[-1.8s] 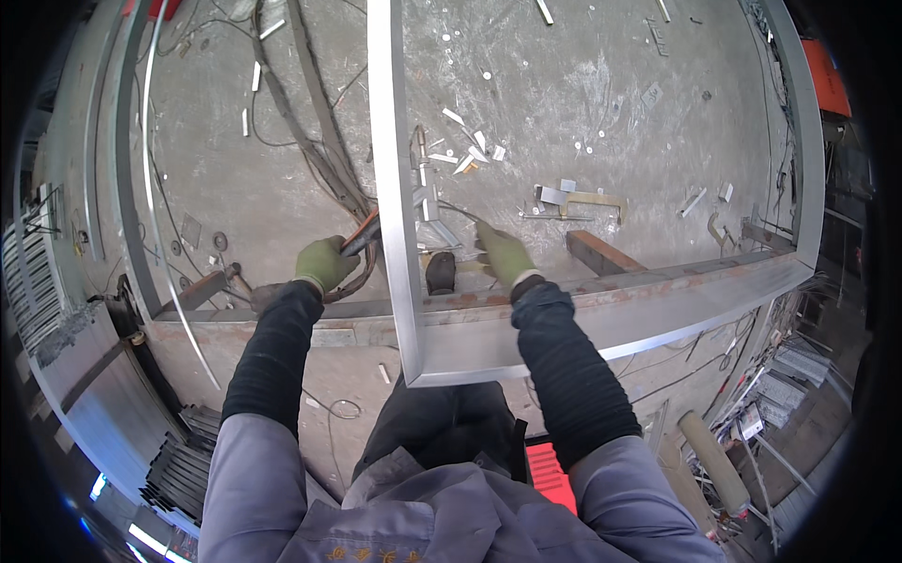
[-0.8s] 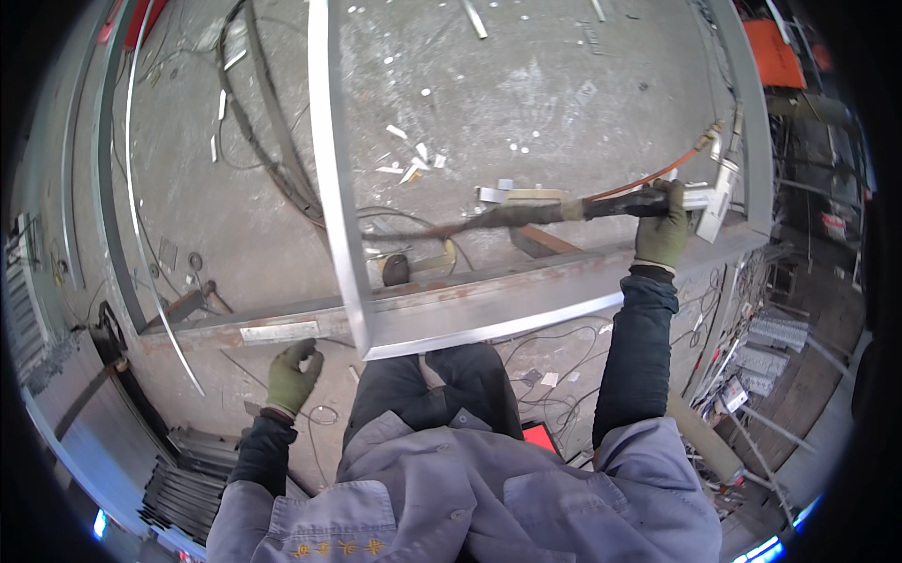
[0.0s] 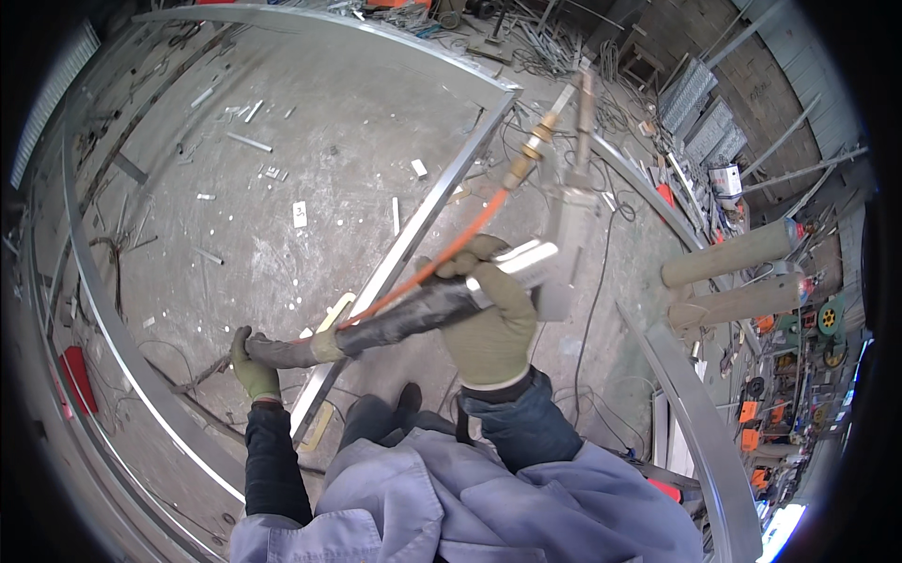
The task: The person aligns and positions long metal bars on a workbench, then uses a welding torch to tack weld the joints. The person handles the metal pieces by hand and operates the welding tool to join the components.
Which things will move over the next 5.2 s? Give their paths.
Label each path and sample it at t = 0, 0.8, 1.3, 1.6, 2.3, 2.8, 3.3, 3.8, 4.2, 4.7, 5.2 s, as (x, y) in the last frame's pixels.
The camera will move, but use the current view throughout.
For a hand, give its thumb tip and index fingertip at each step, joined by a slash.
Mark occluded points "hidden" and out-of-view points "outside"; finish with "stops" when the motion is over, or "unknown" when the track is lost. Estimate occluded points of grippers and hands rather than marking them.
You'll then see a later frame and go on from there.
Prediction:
welding torch with hose: (524, 267) (712, 181) (701, 117) (676, 73) (654, 14) outside outside outside outside (437, 51) (402, 145)
left hand: (258, 343)/(246, 329) (473, 108)/(476, 88) (525, 109)/(527, 92) (511, 109)/(511, 96) (479, 114)/(464, 109) (448, 102)/(449, 105) outside (403, 25)/(400, 30) (380, 100)/(372, 120) (434, 97)/(424, 98) (389, 175)/(380, 180)
right hand: (488, 277)/(479, 248) (719, 188)/(704, 179) (704, 118)/(694, 115) (681, 74)/(668, 72) (658, 8)/(646, 6) outside outside outside outside (434, 42)/(421, 46) (527, 182)/(526, 193)

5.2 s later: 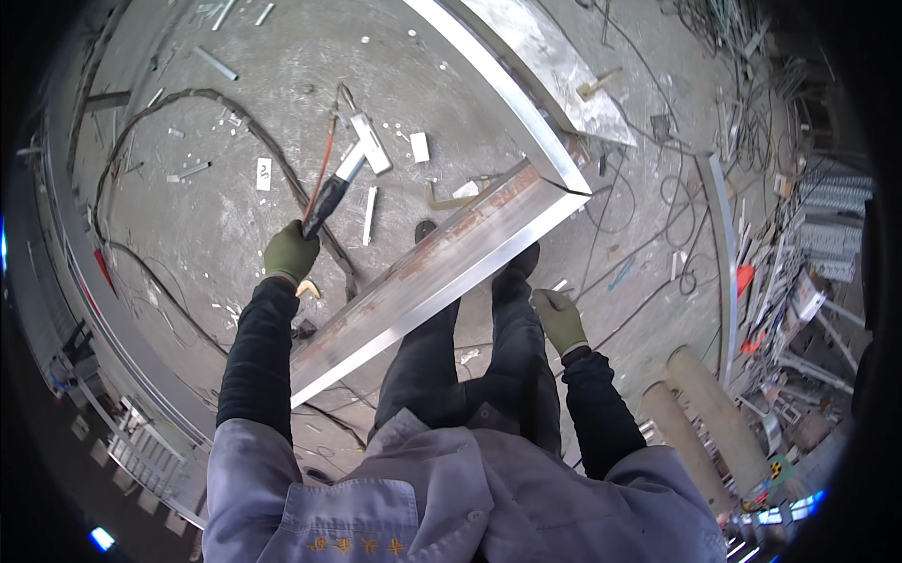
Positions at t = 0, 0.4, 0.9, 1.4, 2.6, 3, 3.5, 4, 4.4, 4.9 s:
welding torch with hose: (352, 160) (445, 192) (525, 234) (602, 278) (589, 23) (584, 24) stops
shorter silver metal frame bar: (411, 293) (411, 293) (411, 293) (411, 293) (402, 309) (399, 307) (402, 308) stops
long silver metal frame bar: (430, 17) (430, 17) (430, 17) (430, 17) (430, 17) (430, 17) (497, 86) (513, 104) stops
left hand: (313, 234)/(304, 232) (410, 223)/(386, 228) (436, 234)/(430, 238) (431, 234)/(424, 227) (505, 265)/(490, 236) (495, 265)/(483, 236) (488, 263)/(481, 235) (494, 270)/(482, 228) unknown
right hand: (536, 291)/(532, 293) (496, 252)/(485, 256) (483, 226)/(471, 226) (588, 264)/(579, 261) (568, 34)/(594, 44) (564, 51)/(594, 36) (525, 152)/(535, 114) (527, 160)/(531, 114) (525, 163)/(525, 119) (525, 167)/(523, 112)

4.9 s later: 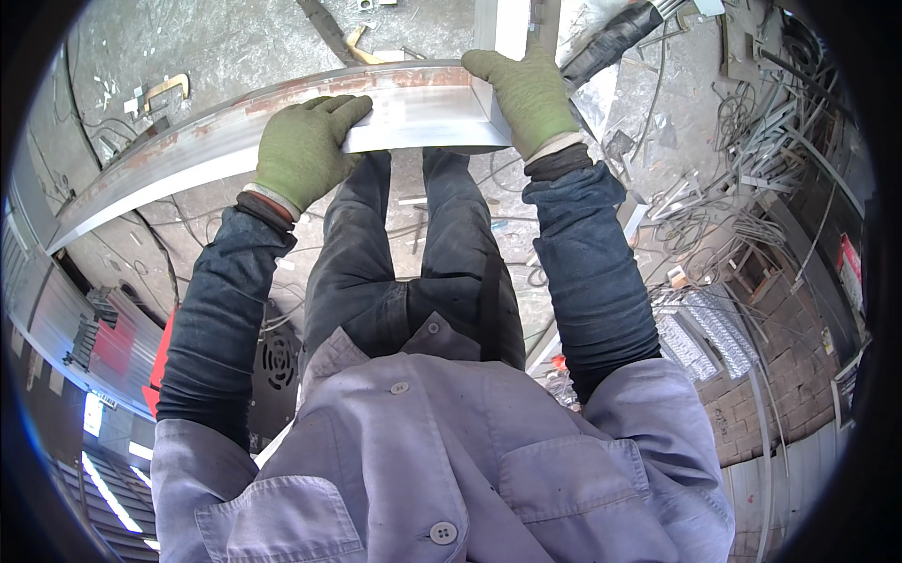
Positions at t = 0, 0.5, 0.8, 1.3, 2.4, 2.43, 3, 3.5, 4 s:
shorter silver metal frame bar: (240, 144) (241, 143) (242, 143) (239, 144) (224, 141) (224, 139) (212, 139) (208, 144) (207, 146)
long silver metal frame bar: (503, 14) (505, 14) (507, 13) (510, 14) (503, 11) (504, 10) outside (503, 6) outside
left hand: (350, 152)/(366, 99) (378, 136)/(379, 103) (377, 143)/(384, 109) (379, 141)/(386, 110) (377, 131)/(382, 97) (377, 130)/(383, 97) (378, 117)/(383, 96) (385, 120)/(375, 97) (375, 116)/(374, 100)
right hand: (463, 64)/(511, 16) (467, 61)/(512, 23) (472, 61)/(494, 33) (479, 63)/(482, 49) (498, 116)/(499, 121) (498, 115)/(499, 121) (500, 108)/(500, 110) stops

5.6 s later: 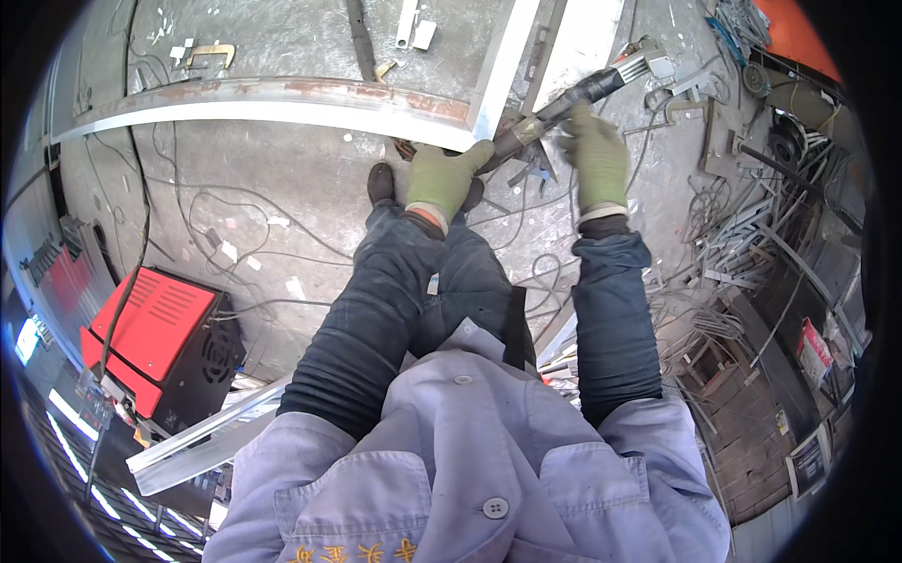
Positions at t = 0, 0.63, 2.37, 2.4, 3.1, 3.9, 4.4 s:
welding torch with hose: (633, 68) (635, 72) hidden hidden hidden outside (709, 242)
shorter silver metal frame bar: (247, 104) (251, 101) (201, 99) stops
left hand: (479, 147)/(457, 151) (487, 145)/(462, 153) (483, 144)/(466, 144) (479, 144)/(463, 147) (499, 165)/(472, 169) (512, 171)/(487, 177) (512, 159)/(486, 146)
right hand: (576, 98)/(568, 114) (610, 57)/(617, 76) unknown

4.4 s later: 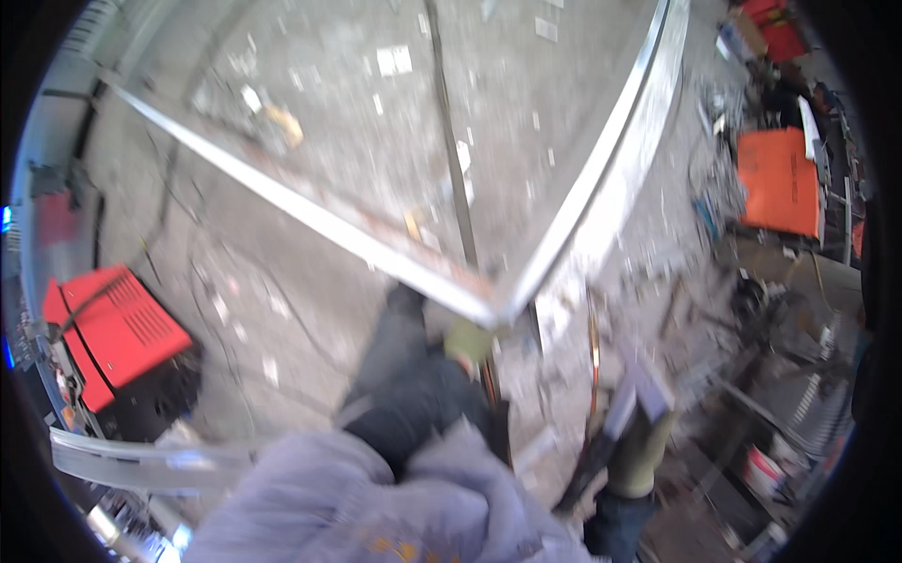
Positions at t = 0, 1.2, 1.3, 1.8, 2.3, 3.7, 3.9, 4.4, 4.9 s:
welding torch with hose: (630, 394) (575, 437) (575, 441) (567, 439) (593, 423) (502, 262) (501, 262) (499, 264) (494, 263)
left hand: (507, 324)/(487, 308) (492, 298)/(474, 289) (492, 298)/(473, 289) (489, 305)/(473, 298) (492, 307)/(475, 295) (514, 336)/(498, 336) stops
right hand: (686, 411)/(624, 380) (616, 461)/(572, 422) (613, 464)/(568, 424) (602, 465)/(557, 425) (634, 441)/(581, 403) (502, 225)/(495, 268) (500, 226)/(496, 270) (494, 228)/(496, 271) (488, 225)/(492, 270)

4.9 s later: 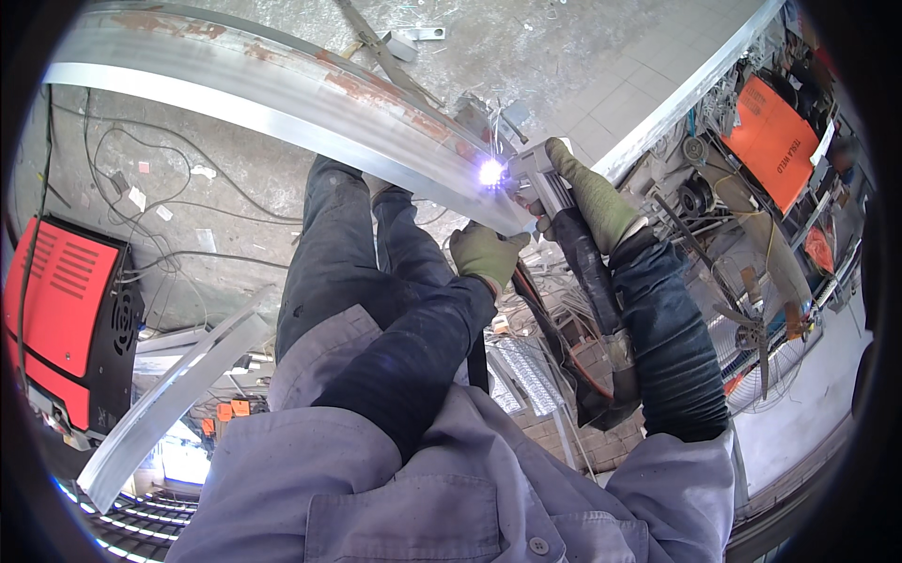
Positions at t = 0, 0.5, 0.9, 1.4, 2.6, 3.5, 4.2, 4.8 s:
welding torch with hose: (545, 184) (550, 190) (572, 199) (594, 251) (590, 249) (594, 260) (636, 337) (577, 370)
left hand: (528, 241)/(507, 228) (529, 239)/(505, 226) (521, 234)/(497, 225) (499, 235)/(493, 222) (470, 226)/(482, 203) (471, 221)/(490, 202) (463, 221)/(474, 192) (514, 215)/(484, 200)
right hand: (552, 137)/(536, 186) (557, 146)/(538, 192) (597, 152)/(555, 194) (624, 215)/(579, 243) (604, 211)/(579, 244) (613, 218)/(582, 258) (679, 352)/(614, 316) (590, 397)/(566, 344)

